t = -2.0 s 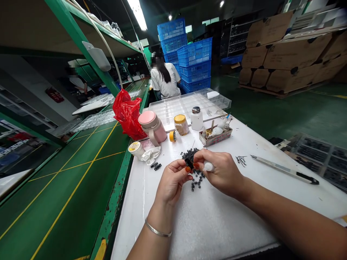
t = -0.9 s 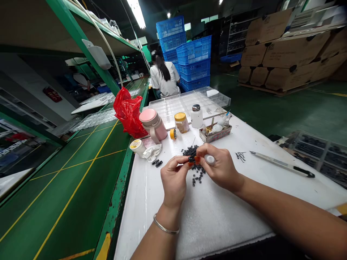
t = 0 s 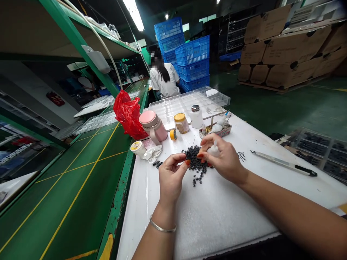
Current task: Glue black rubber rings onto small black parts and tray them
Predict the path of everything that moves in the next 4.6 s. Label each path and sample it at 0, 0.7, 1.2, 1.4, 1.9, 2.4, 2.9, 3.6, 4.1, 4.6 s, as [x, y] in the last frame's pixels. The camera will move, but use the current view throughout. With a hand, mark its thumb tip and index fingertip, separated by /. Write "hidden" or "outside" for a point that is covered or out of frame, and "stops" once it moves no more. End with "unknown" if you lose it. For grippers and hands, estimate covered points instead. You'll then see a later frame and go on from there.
small white glue bottle: [214, 148] [206, 155] [208, 146] [212, 139] [215, 144] [214, 145] [215, 145] [215, 145] [225, 131] [205, 152]
right hand: [198, 153]/[202, 145] [196, 162]/[198, 166] [197, 152]/[199, 148] [206, 140]/[201, 134] [208, 149]/[209, 144] [207, 149]/[208, 146] [207, 149]/[208, 147] [207, 149]/[208, 147] [227, 126]/[223, 130] [195, 159]/[195, 156]

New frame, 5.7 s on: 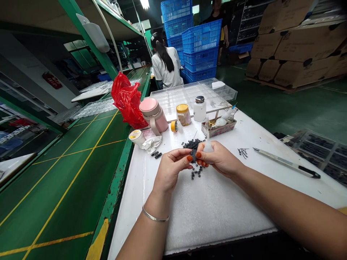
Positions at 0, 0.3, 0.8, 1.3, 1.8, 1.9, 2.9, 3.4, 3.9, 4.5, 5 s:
small white glue bottle: [208, 147] [210, 149] [209, 149] [210, 152] [212, 147] [212, 150] [215, 149] [217, 145] [216, 145] [215, 146] [216, 154]
crumpled white tissue: [152, 144] [152, 144] [152, 144] [152, 144] [155, 143] [175, 147] [145, 135] [153, 145] [153, 149] [153, 154] [153, 154]
left hand: [194, 156]/[193, 152] [197, 159]/[193, 152] [196, 159]/[185, 140] [140, 140]/[138, 136] [153, 137]/[153, 138] [168, 141]/[167, 143] [135, 126]/[131, 124] [147, 145]/[151, 144] [164, 146]/[169, 146] [179, 152]/[180, 153] [188, 147]/[183, 149]
right hand: [194, 156]/[201, 158] [193, 158]/[198, 160] [193, 157]/[196, 159] [196, 155]/[198, 158] [198, 150]/[200, 153] [198, 152]/[199, 155] [199, 151]/[203, 156] [200, 147]/[204, 152] [200, 147]/[203, 152] [199, 147]/[202, 151] [198, 156]/[202, 162]

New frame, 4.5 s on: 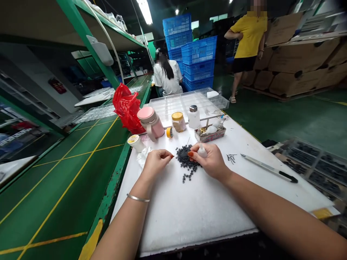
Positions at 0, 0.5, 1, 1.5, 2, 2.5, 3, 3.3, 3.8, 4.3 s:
small white glue bottle: [202, 152] [201, 159] [200, 161] [199, 163] [198, 163] [196, 167] [197, 168] [198, 167] [196, 165] [195, 165]
small black plastic part: hidden [183, 162] [182, 165] [181, 167] [181, 168] [182, 178] [183, 176] [184, 177] stops
left hand: [172, 156]/[173, 158] [177, 153]/[174, 154] [178, 158]/[179, 157] [179, 160]/[179, 160] [180, 161]/[180, 161] [181, 171]/[180, 171] [182, 172]/[181, 171] [183, 172]/[182, 172] [182, 174]/[181, 176] [183, 175]/[182, 176]
right hand: [188, 153]/[191, 157] [185, 161]/[190, 166] [186, 163]/[190, 169] [185, 167]/[191, 172] [185, 167]/[192, 173] [184, 175]/[192, 180] [183, 175]/[193, 179] [187, 174]/[195, 179] [188, 179]/[193, 179] [187, 179]/[191, 180]

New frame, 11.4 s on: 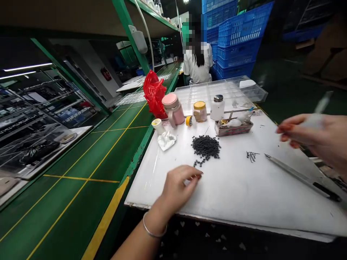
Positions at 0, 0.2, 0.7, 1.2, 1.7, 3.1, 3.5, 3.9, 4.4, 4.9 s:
small white glue bottle: [314, 120] [238, 127] [232, 135] [231, 135] [256, 132] [225, 141] [230, 139] [255, 128] [259, 143] [262, 140]
left hand: [199, 176]/[205, 176] [176, 153]/[179, 150] [178, 145]/[178, 141] [190, 164]/[195, 166] [190, 164]/[193, 165] [184, 156]/[188, 154] [170, 147]/[171, 143] [171, 146]/[171, 144] [168, 138]/[169, 138] [191, 160]/[193, 161]
right hand: [270, 126]/[269, 132] [220, 132]/[223, 135] [218, 136]/[220, 138] [218, 136]/[220, 139] [250, 139]/[246, 138] [212, 143]/[215, 142] [216, 140]/[220, 141] [238, 127]/[241, 132] [258, 151]/[253, 150] [260, 148]/[256, 147]

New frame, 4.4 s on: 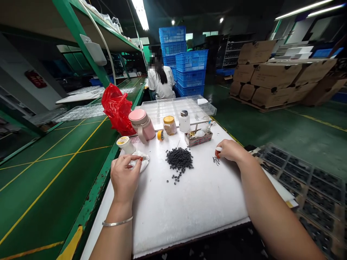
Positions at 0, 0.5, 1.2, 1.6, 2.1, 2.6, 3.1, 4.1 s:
small white glue bottle: [219, 149] [221, 146] [202, 150] [203, 148] [201, 149] [201, 151] [200, 164] [193, 168]
crumpled white tissue: [140, 160] [137, 164] [137, 164] [129, 149] [129, 155] [130, 160] stops
small black plastic part: hidden hidden hidden [138, 164] [152, 162] [167, 159] [179, 166] [179, 164]
thin metal pin: hidden hidden [193, 159] [194, 156] [192, 158] [188, 161] [183, 166] hidden
left hand: [140, 159]/[141, 159] [168, 178]/[171, 179] [134, 164]/[134, 159] [126, 152]/[129, 151] [138, 165]/[144, 164] [168, 164]/[167, 158] [181, 167]/[180, 165] [181, 167]/[180, 163]
right hand: [220, 156]/[217, 156] [221, 153]/[218, 152] [192, 154]/[195, 156] [194, 151]/[196, 153] [193, 153]/[195, 154] [189, 156]/[191, 158] [188, 162]/[187, 164] [186, 165]/[183, 166]

